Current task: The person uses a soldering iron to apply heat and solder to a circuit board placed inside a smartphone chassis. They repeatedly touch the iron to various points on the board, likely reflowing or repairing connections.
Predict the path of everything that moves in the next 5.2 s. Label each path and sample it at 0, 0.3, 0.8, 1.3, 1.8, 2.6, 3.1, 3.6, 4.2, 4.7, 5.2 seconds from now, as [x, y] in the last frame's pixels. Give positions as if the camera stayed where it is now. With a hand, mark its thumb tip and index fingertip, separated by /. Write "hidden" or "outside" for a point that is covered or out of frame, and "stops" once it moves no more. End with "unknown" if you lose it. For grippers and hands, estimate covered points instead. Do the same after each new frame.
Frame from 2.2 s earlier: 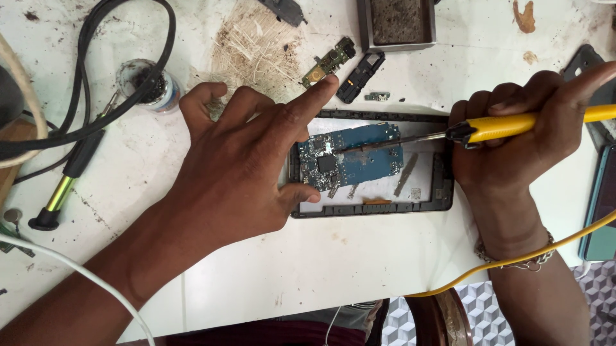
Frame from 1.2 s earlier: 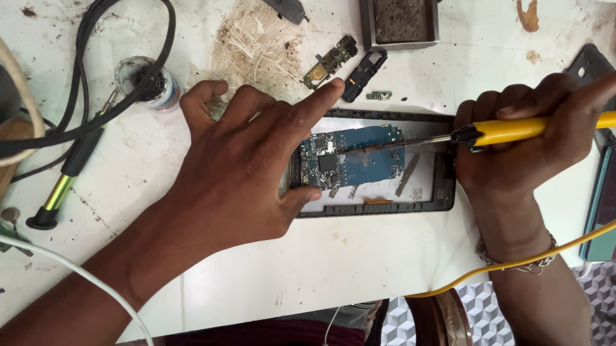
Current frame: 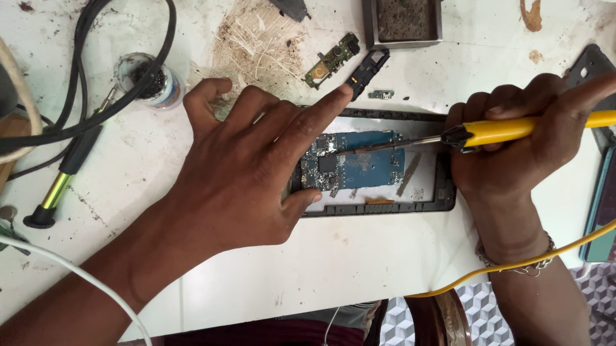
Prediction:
yellow soldering iron: [481, 133] [481, 135] [481, 140] [482, 148] [476, 150] [486, 141] [489, 147] [498, 142] [491, 139] stops
right hand: [599, 118]/[515, 136] [602, 116]/[516, 136] [585, 117]/[516, 133] [579, 117]/[518, 143] [569, 103]/[515, 143] [592, 107]/[526, 144] [587, 121]/[527, 129] [605, 119]/[538, 140] [603, 109]/[529, 134] [601, 116]/[528, 136] [603, 114]/[526, 140]

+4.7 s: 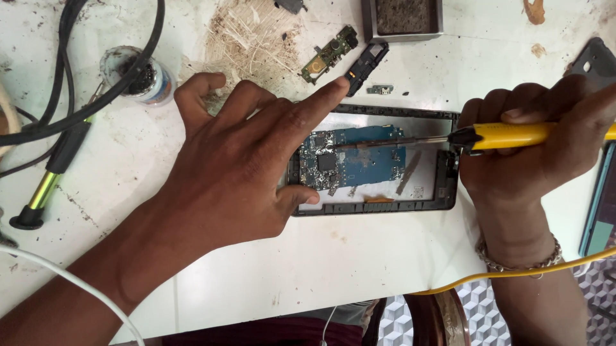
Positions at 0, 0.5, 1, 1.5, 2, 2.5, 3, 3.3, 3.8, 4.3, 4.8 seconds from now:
yellow soldering iron: [490, 136] [490, 136] [489, 134] [489, 133] [491, 131] [490, 129] [492, 129] [476, 139] [464, 140] [478, 132] [493, 116]
blue circuit board: [351, 157] [351, 156] [352, 156] [352, 156] [351, 156] [350, 157] [351, 156] [352, 160] [356, 176] [370, 172] [382, 158]
left hand: [317, 202]/[339, 82] [317, 202]/[340, 83] [316, 203]/[339, 85] [317, 204]/[337, 84] [317, 204]/[338, 83] [315, 203]/[336, 87] [316, 202]/[339, 81] [309, 205]/[336, 82] [305, 219]/[330, 90] [318, 210]/[337, 86] [330, 202]/[352, 69]
right hand: [605, 111]/[529, 132] [606, 109]/[527, 136] [597, 112]/[523, 124] [604, 112]/[526, 133] [606, 110]/[528, 127] [610, 107]/[529, 129] [611, 113]/[532, 130] outside/[524, 126] [587, 100]/[492, 133] [608, 70]/[511, 114] outside/[526, 107]

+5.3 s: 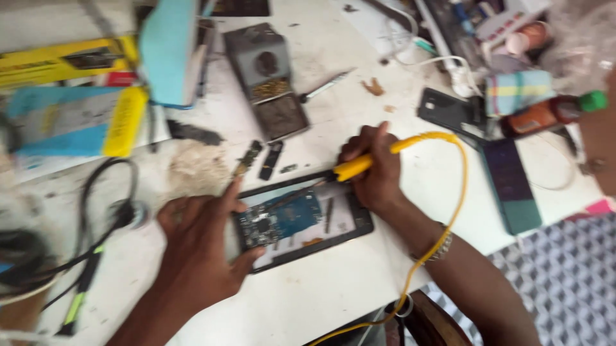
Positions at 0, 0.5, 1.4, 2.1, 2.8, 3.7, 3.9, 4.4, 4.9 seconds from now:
left hand: [259, 254]/[233, 178] [252, 248]/[215, 178] [256, 250]/[225, 173] [255, 253]/[227, 175] [253, 252]/[227, 175] [255, 254]/[222, 178] [256, 254]/[222, 178] stops
right hand: [391, 121]/[359, 151] [394, 122]/[358, 159] [408, 126]/[366, 162] [405, 127]/[365, 164] [408, 125]/[364, 163] [404, 132]/[366, 166] [405, 131]/[366, 167] [409, 130]/[369, 167] [410, 128]/[368, 168]

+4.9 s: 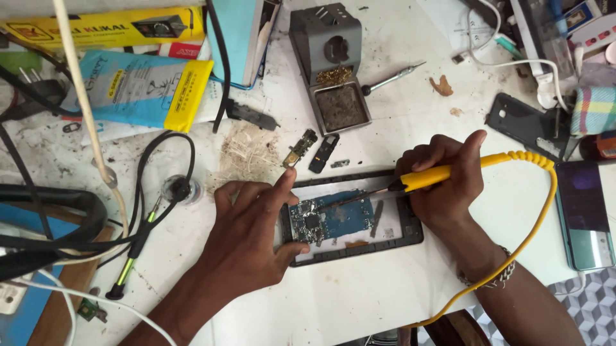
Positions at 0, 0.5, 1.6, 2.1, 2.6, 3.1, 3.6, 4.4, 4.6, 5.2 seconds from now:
blue circuit board: [330, 215] [326, 215] [324, 217] [328, 218] [328, 220] [321, 219] [318, 221] [318, 225] [317, 225] [327, 222]
left hand: [305, 253]/[288, 170] [304, 254]/[290, 169] [302, 250]/[293, 170] [304, 257]/[294, 175] [313, 271]/[260, 191] [299, 253]/[300, 181] [297, 254]/[295, 175] [294, 253]/[294, 175] [293, 254]/[297, 178] [304, 257]/[302, 180]
right hand: [492, 133]/[432, 172] [498, 137]/[433, 173] [493, 138]/[431, 172] [488, 139]/[429, 171] [487, 138]/[426, 170] [498, 139]/[433, 175] [500, 148]/[433, 180] [500, 142]/[433, 178] [496, 145]/[430, 181] [496, 144]/[431, 176]

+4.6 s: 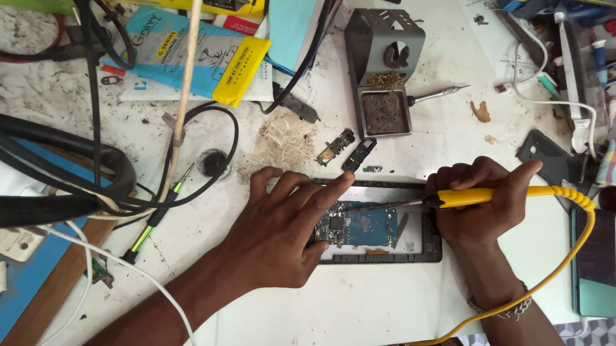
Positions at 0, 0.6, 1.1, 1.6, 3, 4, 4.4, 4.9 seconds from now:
yellow soldering iron: [450, 198] [448, 196] [438, 194] [441, 196] [463, 199] [462, 197] [449, 192] [438, 189]
blue circuit board: [354, 224] [366, 222] [371, 222] stops
left hand: [323, 249]/[346, 174] [334, 254]/[349, 177] [337, 254]/[348, 180] [346, 253]/[343, 178] [324, 249]/[350, 180] [327, 249]/[356, 180] [332, 250]/[354, 180] [315, 201]/[322, 180]
right hand: [545, 170]/[468, 197] [541, 170]/[467, 192] [525, 165]/[457, 193] [529, 167]/[457, 194] [554, 168]/[486, 201] [557, 173]/[484, 199] [537, 172]/[471, 196] [515, 171]/[459, 188]

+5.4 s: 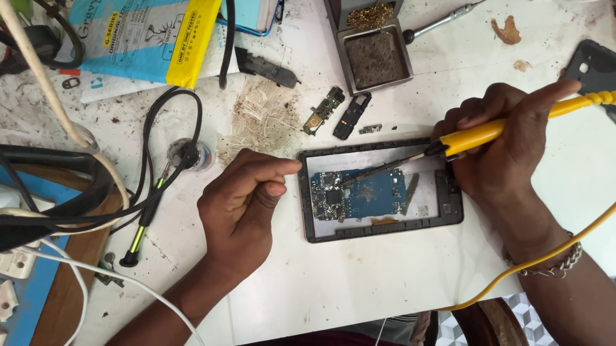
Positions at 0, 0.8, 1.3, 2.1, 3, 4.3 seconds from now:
yellow soldering iron: [455, 142] [459, 146] [463, 146] [467, 139] [471, 143] [476, 135]
blue circuit board: [358, 193] [358, 193] [358, 193] [367, 192] [373, 193] [373, 193]
left hand: [285, 176]/[294, 164] [263, 161]/[278, 137] [306, 185]/[305, 151] [340, 211]/[327, 158] [270, 163]/[225, 101] [286, 181]/[295, 186]
right hand: [562, 107]/[487, 138] [566, 109]/[491, 147] [574, 100]/[492, 143] [602, 67]/[497, 122] [599, 71]/[486, 126] [608, 71]/[496, 129]

